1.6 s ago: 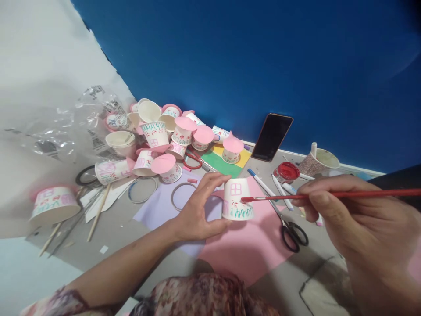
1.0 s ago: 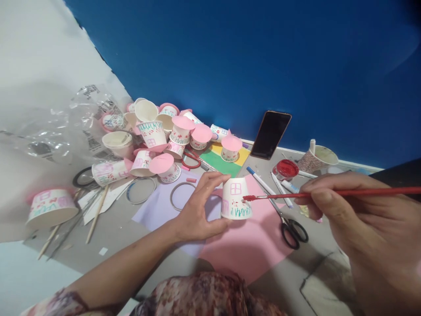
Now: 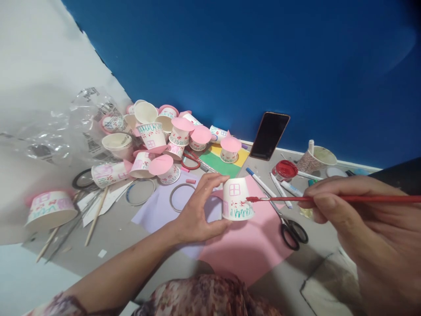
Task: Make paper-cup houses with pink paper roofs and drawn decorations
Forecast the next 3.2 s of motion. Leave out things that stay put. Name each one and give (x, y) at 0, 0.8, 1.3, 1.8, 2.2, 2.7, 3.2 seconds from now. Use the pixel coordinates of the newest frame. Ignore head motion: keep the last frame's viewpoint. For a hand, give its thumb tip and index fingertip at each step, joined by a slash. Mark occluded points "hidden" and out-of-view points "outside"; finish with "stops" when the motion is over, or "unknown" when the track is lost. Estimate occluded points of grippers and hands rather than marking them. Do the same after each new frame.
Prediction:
white paper cup with drawn window and grass: (237, 199) (237, 200) (237, 198) (234, 196) (231, 191) (232, 196) (232, 196)
red paintbrush: (334, 198) (334, 201) (342, 195) (337, 182) (329, 199) (322, 209) (325, 212)
left hand: (230, 221)/(233, 180) (230, 223)/(232, 180) (227, 220)/(228, 175) (221, 211)/(229, 178) (224, 213)/(225, 172) (223, 217)/(230, 177) (223, 216)/(230, 177)
right hand: (319, 189)/(314, 199) (313, 192)/(308, 202) (337, 188)/(329, 195) (318, 179)/(312, 184) (306, 193)/(304, 197) (296, 206)/(296, 212) (298, 208)/(298, 217)

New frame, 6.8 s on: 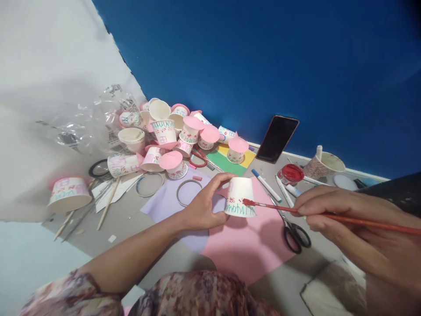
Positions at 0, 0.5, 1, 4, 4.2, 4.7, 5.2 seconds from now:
red paintbrush: hidden (332, 217) (333, 218) (354, 213) (356, 215) (353, 215) (360, 217)

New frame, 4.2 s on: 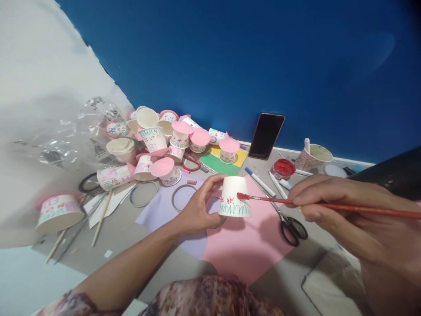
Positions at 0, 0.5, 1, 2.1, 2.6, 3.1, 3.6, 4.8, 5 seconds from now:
red paintbrush: (330, 205) (326, 206) (333, 207) (333, 205) (332, 205) (333, 205) (333, 206) (326, 202) (325, 195)
right hand: (299, 203)/(301, 211) (299, 204)/(300, 213) (296, 206)/(295, 211) (299, 204)/(300, 211) (299, 203)/(301, 210) (297, 203)/(299, 211) (297, 202)/(300, 210) (315, 204)/(306, 202) (317, 197)/(311, 197)

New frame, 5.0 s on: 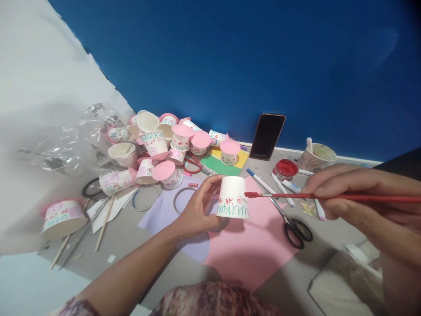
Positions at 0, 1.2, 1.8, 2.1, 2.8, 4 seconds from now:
red paintbrush: (333, 197) (333, 201) (335, 199) (332, 202) (333, 194) (318, 179)
right hand: (324, 199)/(318, 199) (314, 200)/(312, 204) (310, 200)/(308, 205) (312, 202)/(311, 206) (324, 194)/(321, 196) (344, 173)/(301, 166)

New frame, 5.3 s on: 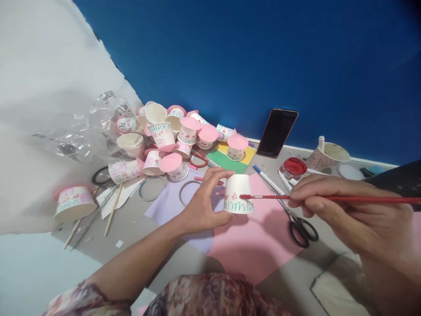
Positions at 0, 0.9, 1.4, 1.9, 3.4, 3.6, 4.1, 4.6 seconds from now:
red paintbrush: (331, 198) (338, 198) (339, 200) (338, 200) (345, 201) (346, 199) (350, 197) (349, 202)
left hand: (233, 214)/(237, 176) (234, 216)/(239, 179) (234, 215)/(239, 179) (235, 218)/(239, 181) stops
right hand: (301, 197)/(295, 202) (301, 196)/(296, 201) (303, 198)/(296, 204) (308, 196)/(300, 202) (301, 201)/(297, 207) (307, 198)/(302, 205) (311, 194)/(307, 203) (310, 199)/(307, 207)

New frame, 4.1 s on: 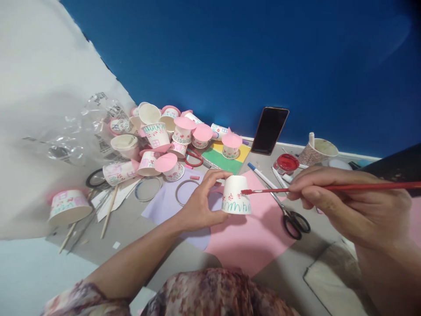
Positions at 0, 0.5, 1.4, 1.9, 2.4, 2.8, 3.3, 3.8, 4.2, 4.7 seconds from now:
white paper cup with drawn window and grass: (236, 195) (237, 195) (238, 196) (231, 184) (224, 174) (227, 180) (229, 183) stops
red paintbrush: (331, 188) (330, 193) (335, 186) (349, 171) (315, 170) (314, 178) (317, 186) (320, 187) stops
left hand: (231, 215)/(233, 177) (230, 216)/(233, 178) (231, 216)/(234, 177) (230, 204)/(224, 164) (224, 191)/(215, 162) (222, 200)/(219, 164) (224, 201)/(222, 166) stops
right hand: (298, 187)/(294, 195) (297, 192)/(293, 200) (306, 184)/(302, 195) (330, 162)/(316, 165) (303, 166)/(297, 168) (295, 176)/(292, 179) (292, 185)/(290, 190) (293, 186)/(290, 192) (296, 186)/(293, 191) (301, 184)/(298, 190)

